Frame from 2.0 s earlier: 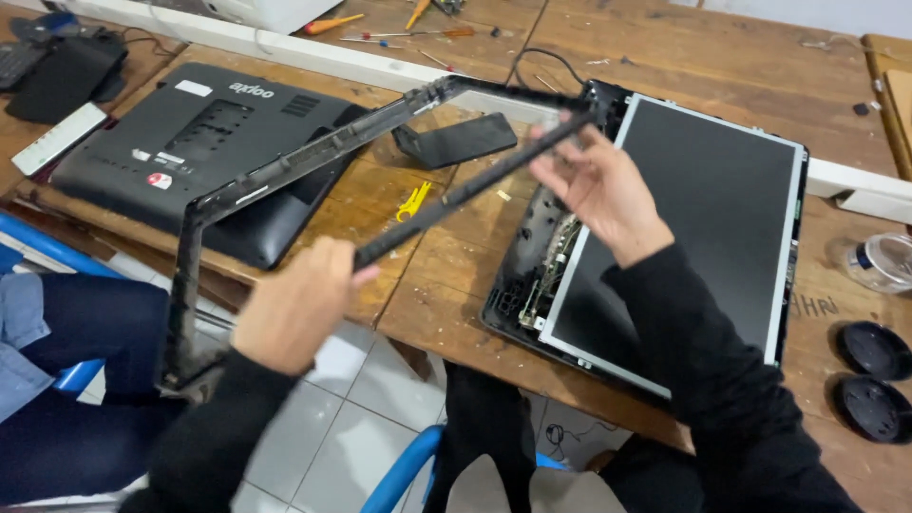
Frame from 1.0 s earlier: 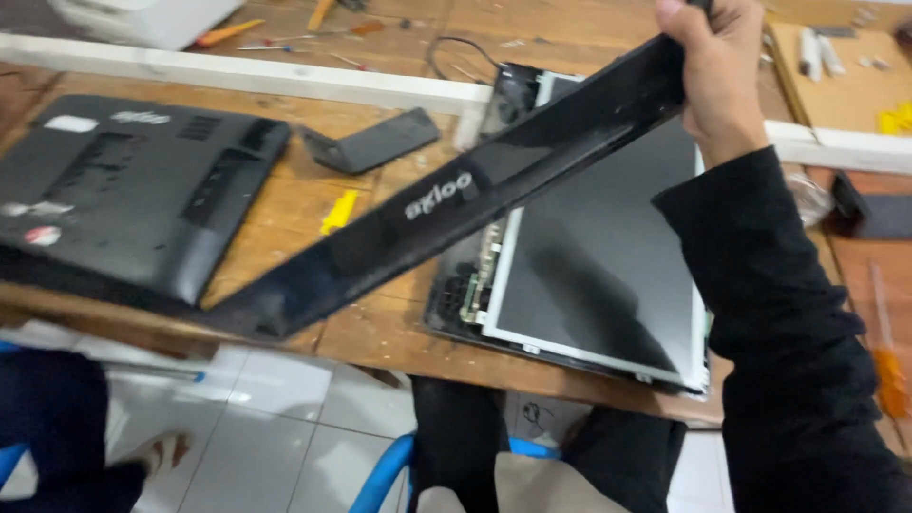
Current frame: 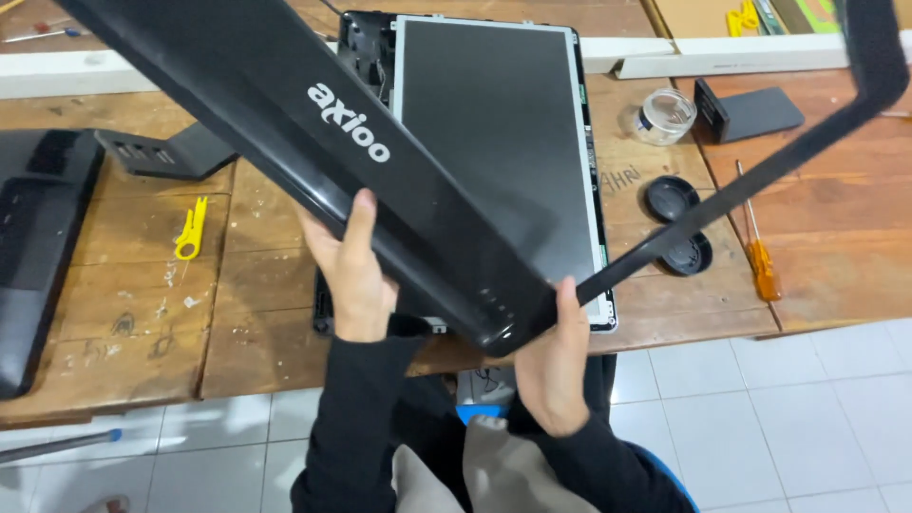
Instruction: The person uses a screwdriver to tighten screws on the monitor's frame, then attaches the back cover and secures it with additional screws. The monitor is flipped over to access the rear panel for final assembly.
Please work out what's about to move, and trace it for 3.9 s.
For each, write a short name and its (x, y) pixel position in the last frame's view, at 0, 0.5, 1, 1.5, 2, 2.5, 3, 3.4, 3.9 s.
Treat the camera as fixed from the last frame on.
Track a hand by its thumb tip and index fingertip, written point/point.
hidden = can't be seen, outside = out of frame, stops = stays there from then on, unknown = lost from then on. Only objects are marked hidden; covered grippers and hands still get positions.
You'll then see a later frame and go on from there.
black Axioo front bezel frame: (349, 125) (327, 96) (391, 131) (397, 150) (392, 156) (385, 140) (394, 134) stops
left hand: (369, 192)/(306, 160) (301, 128)/(303, 103) (355, 131)/(333, 130) (350, 150)/(337, 160) (344, 159)/(335, 175) (338, 154)/(356, 179) (338, 220)/(352, 241) (332, 234)/(343, 272) (350, 235)/(339, 284)
right hand: (572, 278)/(552, 274) (763, 152)/(681, 144) (605, 170)/(614, 150) (605, 191)/(615, 172) (593, 199)/(592, 185) (622, 262)/(616, 233) (612, 222)/(607, 203) (607, 230)/(609, 241) (606, 232)/(614, 252)

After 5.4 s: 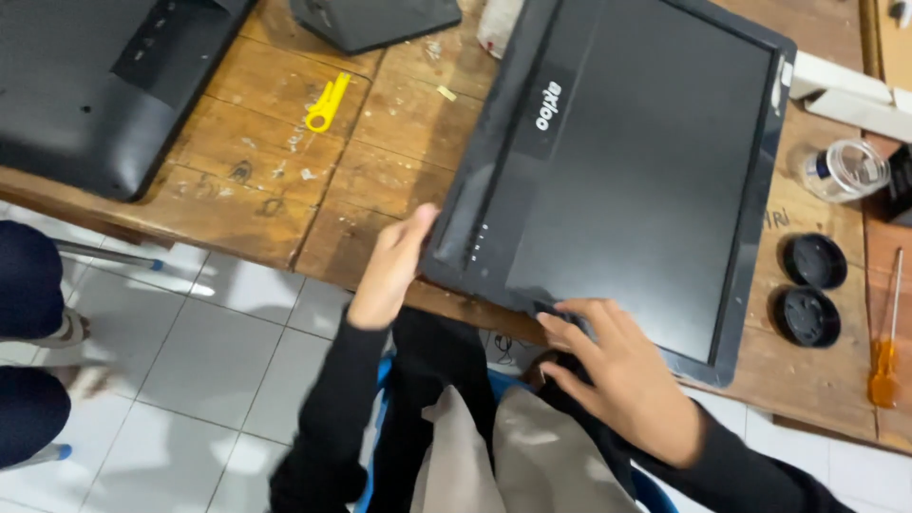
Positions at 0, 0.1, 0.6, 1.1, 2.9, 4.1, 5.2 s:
black Axioo front bezel frame: (549, 105) (549, 110) (558, 141) (546, 167) (461, 239) (430, 199) (469, 163)
left hand: (432, 215)/(456, 211) (453, 193)/(472, 195) (480, 223)/(483, 233) (502, 139)/(504, 170) unknown
right hand: (546, 362)/(546, 313) (545, 339)/(541, 294) (455, 169)/(493, 170) (520, 107)/(531, 67) (547, 40)/(550, 52) (721, 120)/(717, 143) (707, 202)/(683, 229)

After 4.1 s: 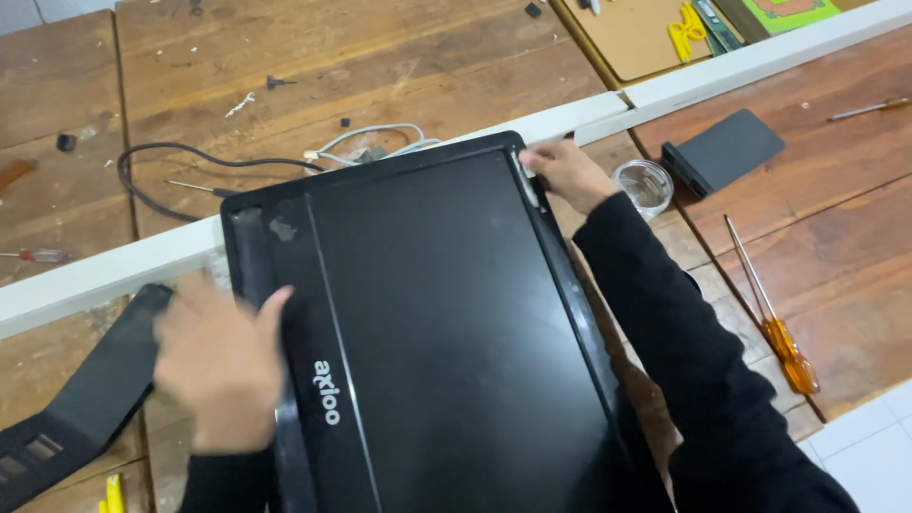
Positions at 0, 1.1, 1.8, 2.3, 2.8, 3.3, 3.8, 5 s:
black Axioo front bezel frame: (326, 392) (323, 377) (331, 363) (333, 367) (335, 356) (337, 353) (332, 346) (325, 355)
left hand: (310, 286)/(240, 300) (513, 134)/(497, 146) (504, 130)/(487, 136) (476, 92)/(452, 129) (454, 102)/(415, 132) (439, 92)/(404, 130) (421, 102)/(402, 128) (390, 131)/(375, 143)
right hand: (517, 148)/(528, 169) (553, 236)/(552, 267) (583, 291)/(557, 300) (613, 348)/(586, 341) (623, 373)/(624, 397) (641, 409)/(640, 435) (650, 420)/(656, 415) (503, 115)/(513, 129)

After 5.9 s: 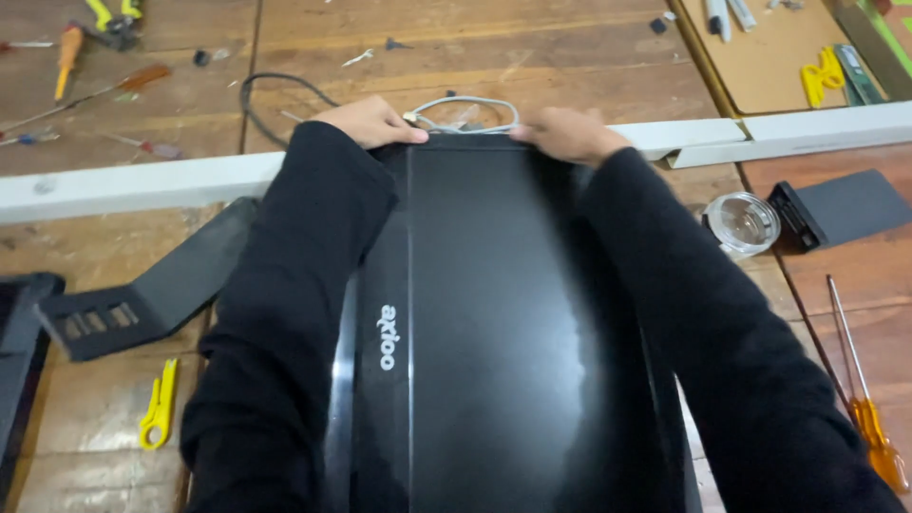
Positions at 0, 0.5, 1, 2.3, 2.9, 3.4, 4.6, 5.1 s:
black Axioo front bezel frame: (388, 338) (401, 293) (409, 273) (377, 214) (389, 186) (400, 198) (391, 204) (399, 196)
left hand: (429, 140)/(417, 148) (379, 104)/(353, 126) (361, 85)/(349, 97) (311, 190)/(306, 233) (343, 282)/(336, 291) (380, 351)/(340, 349) (561, 405)/(580, 374) (520, 435)/(511, 426)
right hand: (513, 132)/(522, 139) (580, 123)/(606, 112) (624, 136)/(610, 162) (634, 234)/(632, 227) (638, 284)/(658, 305) (640, 322)/(647, 320) (646, 395)/(602, 414) (601, 392)/(551, 414)

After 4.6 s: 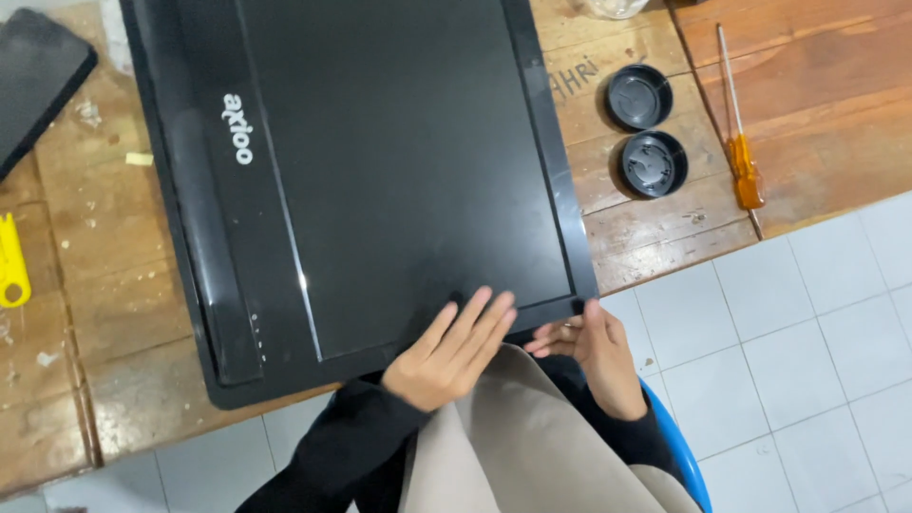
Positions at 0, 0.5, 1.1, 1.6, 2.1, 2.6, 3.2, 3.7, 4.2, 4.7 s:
black Axioo front bezel frame: (238, 130) (249, 114) (263, 114) (263, 109) (259, 108) (251, 115) (196, 127) (169, 157) (253, 177) (240, 181)
black monitor body with LCD panel: (356, 121) (356, 121) (356, 121) (356, 121) (356, 121) (356, 121) (356, 121) (356, 121) (352, 183) (351, 188)
left hand: (491, 345)/(508, 307) (456, 374)/(445, 367) (380, 350)/(380, 330) (318, 357)/(308, 337) (356, 356)/(285, 331) (412, 356)/(388, 340) (304, 397)/(329, 421) (262, 421)/(174, 367) (207, 299)/(214, 280) (209, 317)/(217, 275)
right hand: (587, 302)/(544, 326) (539, 311)/(491, 339) (479, 320)/(477, 360) (416, 343)/(412, 358) (487, 320)/(494, 366) (539, 309)/(497, 348) (556, 286)/(548, 340) (550, 238)/(549, 214) (527, 121)/(523, 131) (546, 128)/(547, 110)

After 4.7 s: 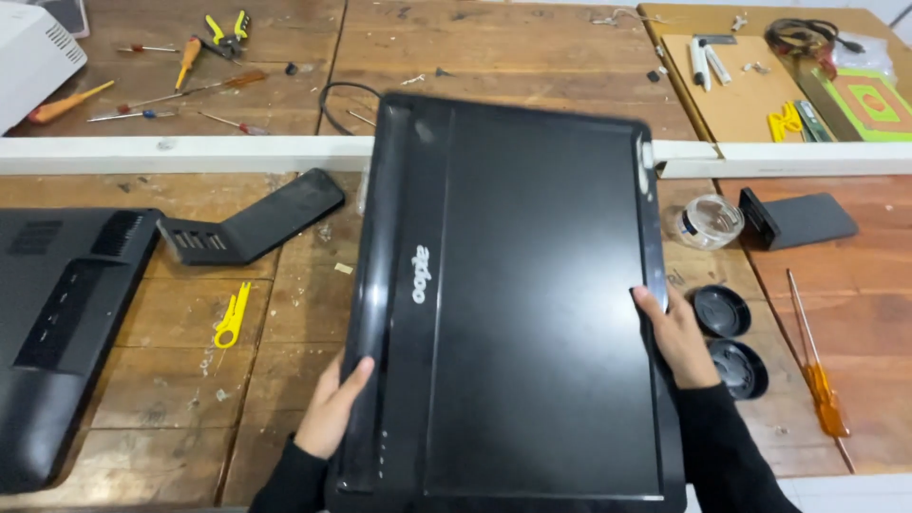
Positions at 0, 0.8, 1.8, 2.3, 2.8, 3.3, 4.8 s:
black Axioo front bezel frame: (420, 275) (415, 272) (516, 284) hidden hidden hidden hidden
black monitor body with LCD panel: (510, 292) (577, 289) (709, 333) (440, 208) (455, 209) (446, 225) (469, 340)
left hand: (367, 361)/(372, 335) (390, 367)/(399, 360) (473, 344)/(488, 339) (407, 359)/(429, 338) (387, 378)/(414, 338) (392, 417)/(409, 368) unknown
right hand: (639, 289)/(638, 279) (753, 257)/(722, 164) outside/(789, 207) (498, 31)/(528, 73) (460, 23)/(481, 66) (425, 37)/(451, 81) (419, 205)/(446, 218)

